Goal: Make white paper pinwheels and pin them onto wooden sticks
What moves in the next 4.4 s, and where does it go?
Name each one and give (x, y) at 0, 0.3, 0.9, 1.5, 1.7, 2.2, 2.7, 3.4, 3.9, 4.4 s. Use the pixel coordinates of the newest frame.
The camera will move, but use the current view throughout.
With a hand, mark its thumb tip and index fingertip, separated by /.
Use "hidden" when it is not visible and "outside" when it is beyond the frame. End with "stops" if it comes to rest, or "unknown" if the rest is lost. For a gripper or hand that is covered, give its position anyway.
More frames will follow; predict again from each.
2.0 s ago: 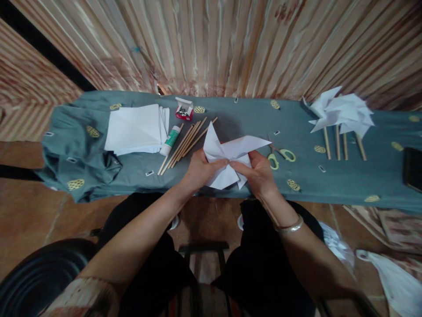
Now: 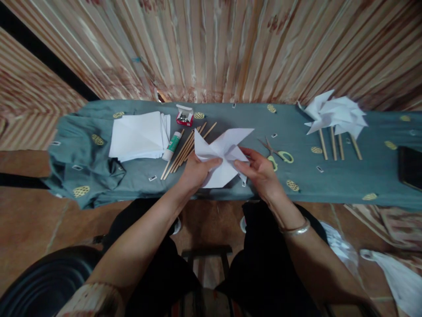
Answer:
white paper pinwheel: (222, 158) (215, 149) (145, 127) (94, 124) (94, 124) (95, 126) (100, 127) (126, 130) (186, 140) (210, 143)
small metal thumbtack: hidden hidden hidden hidden hidden hidden hidden (192, 125) (217, 144) (226, 146)
left hand: (227, 161)/(220, 151) (218, 152)/(211, 145) (149, 124)/(140, 116) (103, 127)/(91, 124) (98, 126)/(89, 125) (94, 125)/(90, 118) (96, 125)/(92, 117) (126, 132)/(121, 123) (187, 142)/(183, 140) (212, 145)/(208, 142)
right hand: (233, 162)/(234, 152) (256, 144)/(241, 149) (225, 151)/(226, 149) (190, 148)/(188, 149) (188, 124)/(184, 127) (185, 121)/(185, 122) (187, 121)/(186, 123) (191, 127)/(196, 130) (218, 143)/(222, 144) (227, 147)/(227, 145)

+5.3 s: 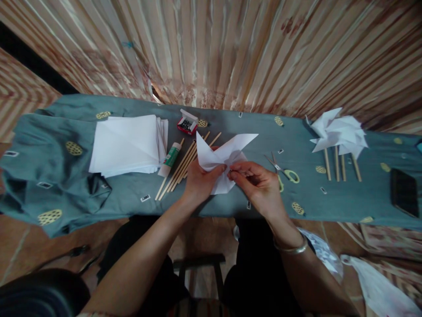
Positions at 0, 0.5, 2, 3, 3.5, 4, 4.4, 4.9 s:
white paper pinwheel: (222, 162) (221, 161) (208, 156) (208, 157) (209, 158) stops
left hand: (226, 165)/(221, 152) (225, 165)/(220, 150) (210, 160)/(205, 154) (210, 160)/(205, 154) (211, 161)/(207, 154) stops
right hand: (231, 175)/(231, 171) (229, 177)/(224, 176) (229, 189)/(225, 191) (231, 193)/(227, 195) (232, 192)/(225, 190) (228, 195)/(221, 194) (229, 191)/(227, 189) (234, 193)/(228, 192)

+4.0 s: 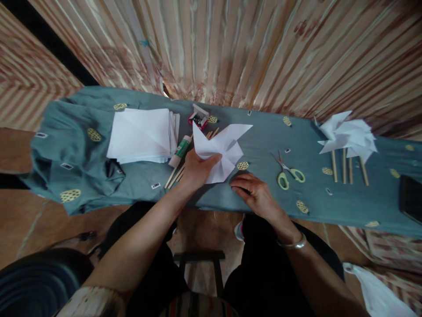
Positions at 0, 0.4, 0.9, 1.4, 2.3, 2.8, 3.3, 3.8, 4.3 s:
white paper pinwheel: (220, 153) (218, 153) (219, 153) (221, 156) (220, 156) (230, 157) (230, 160) (228, 161) (228, 162)
left hand: (221, 155)/(217, 152) (220, 155)/(217, 150) (220, 155)/(217, 148) (224, 159)/(218, 153) (221, 158)/(217, 154) (232, 160)/(227, 151) (235, 162)/(230, 154) (235, 163)/(228, 150) (234, 166)/(228, 151)
right hand: (234, 188)/(227, 187) (235, 184)/(233, 183) (240, 187)/(234, 185) (238, 190)/(234, 192) (239, 184)/(236, 188) (241, 169)/(241, 171) (235, 168)/(235, 169) stops

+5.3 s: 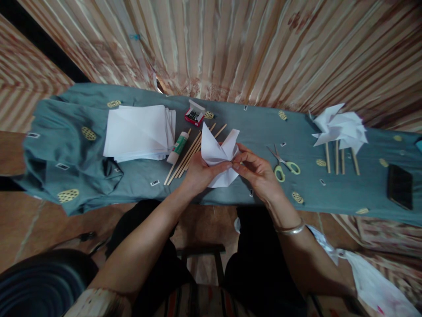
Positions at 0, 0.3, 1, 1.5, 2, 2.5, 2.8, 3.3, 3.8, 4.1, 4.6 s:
small metal thumbtack: (232, 163) (230, 162) (229, 162) (230, 163) (227, 162) hidden hidden hidden (225, 165) stops
left hand: (234, 164)/(226, 149) (232, 162)/(223, 151) (230, 162)/(223, 151) (230, 164)/(225, 157) (227, 163)/(221, 164) (227, 162)/(221, 158) (228, 161)/(221, 158) (223, 162)/(219, 159) stops
right hand: (231, 165)/(233, 165) (229, 165)/(231, 164) (230, 165)/(238, 151) (230, 166)/(234, 156) (228, 164)/(228, 159) (227, 163)/(227, 160) stops

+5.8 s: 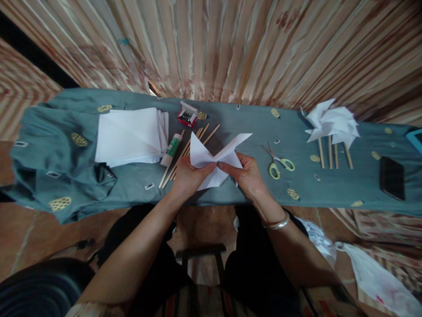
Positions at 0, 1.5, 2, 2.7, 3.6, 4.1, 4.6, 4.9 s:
white paper pinwheel: (216, 162) (233, 177) (234, 182) (251, 172) (250, 176) (248, 159) (246, 156) (239, 157)
small metal thumbtack: (218, 164) hidden hidden hidden hidden (250, 161) (248, 156) (240, 158)
thin wooden stick: (204, 143) (203, 144) (221, 144) (241, 158) (249, 159) (236, 165) hidden hidden
left hand: (216, 164)/(212, 162) (202, 149)/(210, 139) (218, 149)/(222, 146) (229, 170)/(227, 172) (228, 175)/(225, 180) (226, 175)/(228, 173) (230, 174)/(228, 173) (232, 170)/(231, 165)
right hand: (216, 165)/(218, 160) (239, 180)/(236, 175) (242, 183)/(238, 183) (263, 172)/(256, 168) (259, 176)/(255, 170) (254, 162)/(253, 161) (250, 156)/(249, 154) (240, 159)/(240, 156)

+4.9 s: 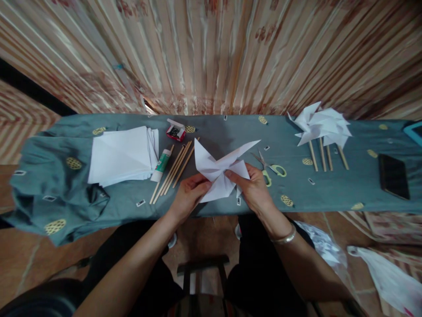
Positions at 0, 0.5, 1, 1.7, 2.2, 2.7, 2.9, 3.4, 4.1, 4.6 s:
white paper pinwheel: (223, 171) (215, 176) (214, 176) (214, 176) (214, 176) (213, 179) (212, 179) (212, 179) (216, 177) (227, 186)
small metal thumbtack: (224, 172) (217, 177) (216, 176) hidden hidden hidden hidden hidden hidden hidden
left hand: (216, 184)/(217, 178) (216, 180)/(214, 176) (214, 179)/(214, 177) (216, 180)/(215, 178) (217, 180)/(215, 179) (222, 183)/(216, 176) (222, 183)/(216, 177) (220, 183)/(215, 177) (222, 186)/(220, 181) (220, 233)/(218, 219)
right hand: (223, 173)/(226, 169) (215, 177)/(218, 174) (214, 181)/(218, 176) (211, 178)/(216, 175) (212, 179)/(217, 179) (211, 181)/(218, 184) (209, 184)/(217, 186) (209, 182)/(217, 185) (214, 181)/(220, 183) (227, 190)/(230, 189)

